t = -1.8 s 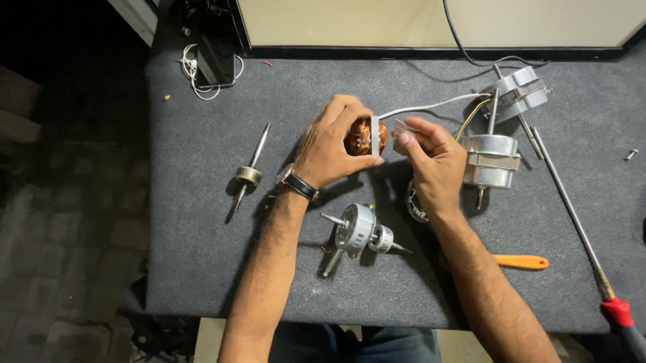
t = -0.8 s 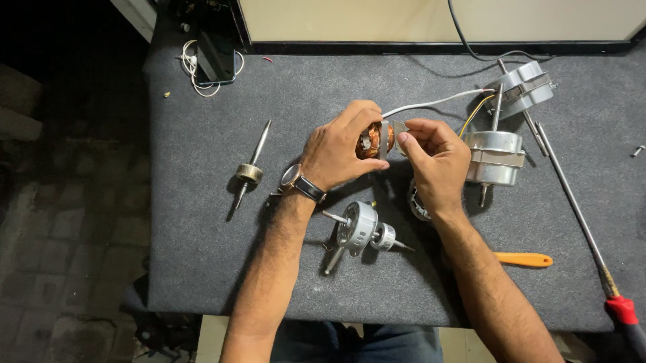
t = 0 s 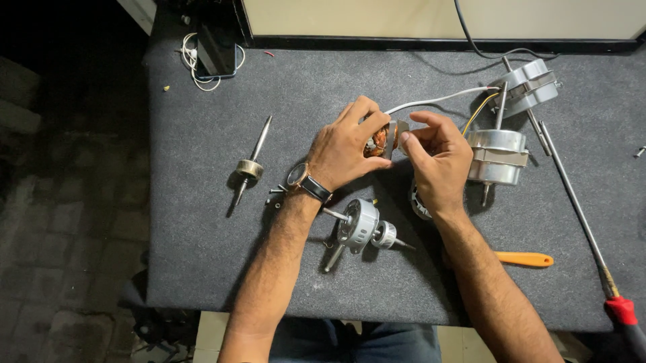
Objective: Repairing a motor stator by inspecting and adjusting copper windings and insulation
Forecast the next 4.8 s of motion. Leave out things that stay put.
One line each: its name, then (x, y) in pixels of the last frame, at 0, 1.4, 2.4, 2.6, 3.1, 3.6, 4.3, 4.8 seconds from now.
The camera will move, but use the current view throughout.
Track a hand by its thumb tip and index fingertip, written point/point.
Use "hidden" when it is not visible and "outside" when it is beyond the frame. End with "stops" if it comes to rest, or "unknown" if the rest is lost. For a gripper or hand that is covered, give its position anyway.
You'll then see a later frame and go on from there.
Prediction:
motor stator with copper windings and white lead: (382, 140) (384, 142) (382, 140) (383, 141) (380, 134) (370, 132) (373, 135) (376, 137)
left hand: (391, 168)/(387, 125) (390, 169)/(394, 128) (389, 166)/(390, 124) (390, 166)/(392, 124) (394, 160)/(384, 112) (382, 162)/(375, 112) (391, 166)/(376, 119) (393, 166)/(383, 119)

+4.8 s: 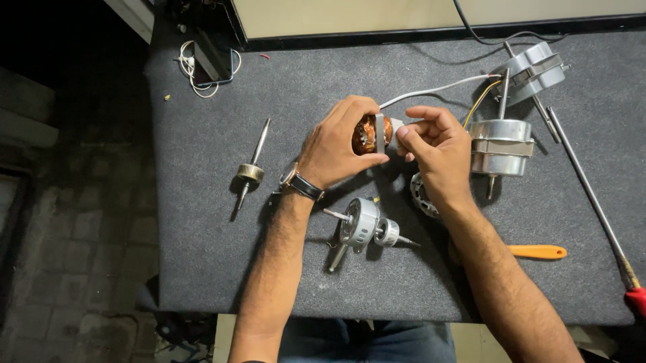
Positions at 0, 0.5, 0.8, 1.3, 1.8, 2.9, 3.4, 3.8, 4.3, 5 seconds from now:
motor stator with copper windings and white lead: (372, 134) (355, 127) (348, 128) (346, 127) (345, 125) (347, 133) (350, 128) (348, 125) (350, 124) (344, 124)
small flat metal blade: (397, 131) (395, 131) (393, 132) (385, 136) stops
left hand: (391, 163)/(378, 115) (344, 136)/(353, 98) (336, 117)/(340, 105) (333, 114)/(337, 103) (328, 116)/(340, 106) (335, 124)/(341, 112) (342, 128)/(348, 94) (340, 121)/(328, 113) (332, 112)/(332, 110) (328, 104)/(332, 103)
right hand: (399, 128)/(410, 112) (397, 131)/(404, 114) (394, 132)/(401, 115) (388, 136)/(395, 118) stops

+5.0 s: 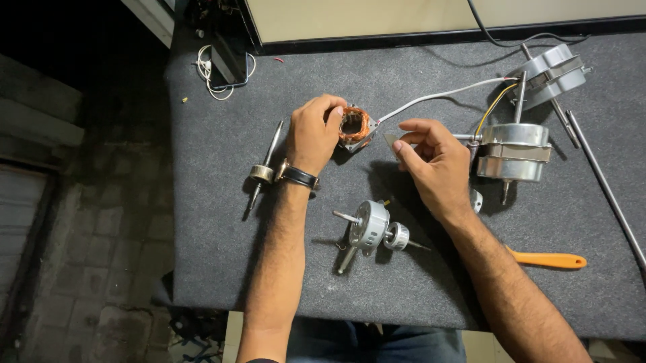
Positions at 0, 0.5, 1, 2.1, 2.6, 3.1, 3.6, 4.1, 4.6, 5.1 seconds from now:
motor stator with copper windings and white lead: (355, 127) (359, 130) (379, 133) (374, 142) (373, 132) (377, 138) (375, 136) (376, 135) (377, 137) (377, 141)
small flat metal blade: (393, 140) (393, 140) (410, 130) (403, 135) (396, 138) (397, 141) (393, 141) (393, 141) (393, 142) (396, 149)
left hand: (340, 108)/(344, 107) (350, 121)/(346, 116) (377, 127)/(370, 130) (372, 149)/(387, 124) (374, 150)/(384, 115) (381, 157)/(392, 122) (380, 155)/(386, 118) (380, 155)/(386, 120) (381, 157)/(388, 123) (381, 161)/(389, 125)
right hand: (396, 143)/(402, 125) (397, 142)/(403, 124) (413, 134)/(424, 114) (408, 140)/(411, 130) (406, 142)/(405, 135) (402, 143)/(401, 138) (400, 143)/(397, 139) (399, 142)/(396, 137) (399, 145)/(397, 139) (403, 151)/(400, 144)

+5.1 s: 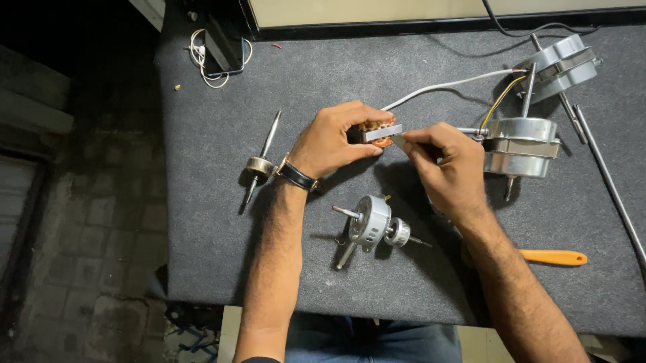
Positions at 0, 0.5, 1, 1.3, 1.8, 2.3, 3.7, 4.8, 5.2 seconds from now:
motor stator with copper windings and white lead: (380, 133) (378, 129) (383, 133) (391, 135) (397, 138) (395, 136) (390, 137) (387, 134) (387, 134)
small flat metal blade: (399, 141) (401, 134) (401, 138) (406, 137) (409, 139) (412, 138) (410, 143) (410, 139) (409, 137)
left hand: (383, 153)/(393, 116) (381, 149)/(390, 110) (384, 153)/(395, 115) (395, 155)/(401, 121) (400, 158)/(402, 132) (400, 158)/(400, 130) (397, 156)/(400, 125) (396, 155)/(398, 120) (397, 154)/(397, 119)
right hand: (406, 144)/(403, 136) (409, 141)/(408, 122) (404, 140)/(403, 133) (414, 142)/(411, 134) (418, 146)/(416, 139) (419, 144)/(416, 134) (420, 148)/(413, 138) (418, 142)/(413, 132) (417, 140)/(413, 127)

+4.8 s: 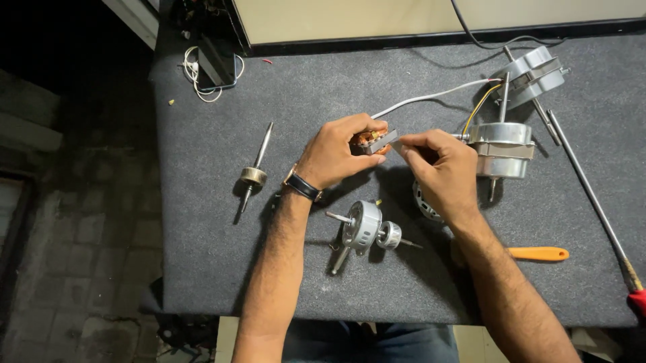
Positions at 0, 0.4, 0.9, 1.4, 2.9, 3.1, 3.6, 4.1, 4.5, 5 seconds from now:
motor stator with copper windings and white lead: (374, 142) (374, 142) (374, 141) (374, 138) (373, 137) (375, 137) (379, 136) (383, 131) (382, 127) (380, 121)
left hand: (384, 162)/(384, 129) (385, 161)/(383, 128) (385, 160)/(382, 126) (383, 158)/(382, 122) (386, 157)/(382, 119) (386, 157)/(383, 118) (393, 165)/(390, 115) (384, 161)/(390, 107) (382, 155)/(387, 100) (388, 151)/(383, 95)
right hand: (404, 150)/(398, 139) (403, 147)/(399, 135) (402, 145)/(399, 135) (399, 144)/(395, 134) (404, 142)/(405, 130) (400, 144)/(401, 134) (396, 146)/(399, 138) (401, 145)/(403, 136) (400, 146)/(401, 137) (408, 140)/(407, 129)

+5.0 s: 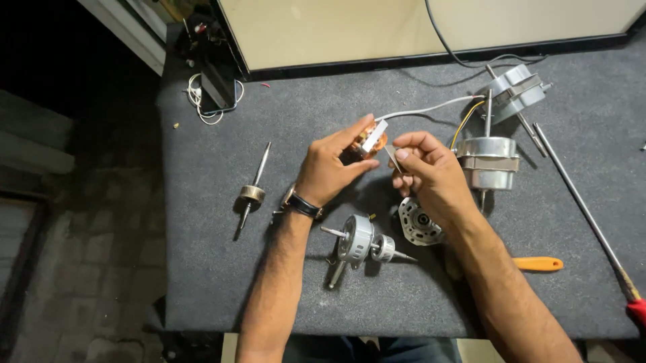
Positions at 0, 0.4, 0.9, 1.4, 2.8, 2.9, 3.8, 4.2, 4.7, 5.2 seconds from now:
motor stator with copper windings and white lead: (370, 138) (372, 140) (377, 142) (381, 143) (357, 131) (354, 126) (366, 144) (365, 151) (358, 147) (359, 150)
small flat metal blade: (392, 157) (390, 155) (390, 155) (393, 156) (415, 150) (413, 143) (400, 144) (394, 149) (391, 152) (390, 153)
left hand: (380, 166)/(372, 114) (379, 165)/(375, 118) (382, 166)/(381, 117) (381, 168)/(385, 121) (370, 152)/(356, 109) (367, 144)/(351, 102) (359, 139)/(361, 118) (355, 131)/(359, 129) (346, 127)/(355, 128) (350, 128)/(355, 127)
right hand: (398, 155)/(398, 145) (396, 153)/(399, 144) (397, 152)/(398, 144) (396, 150)/(398, 143) (417, 142)/(420, 134) (419, 138)/(423, 129) (407, 152)/(409, 146) (401, 155)/(407, 133) (393, 158)/(398, 139) (391, 157)/(395, 146)

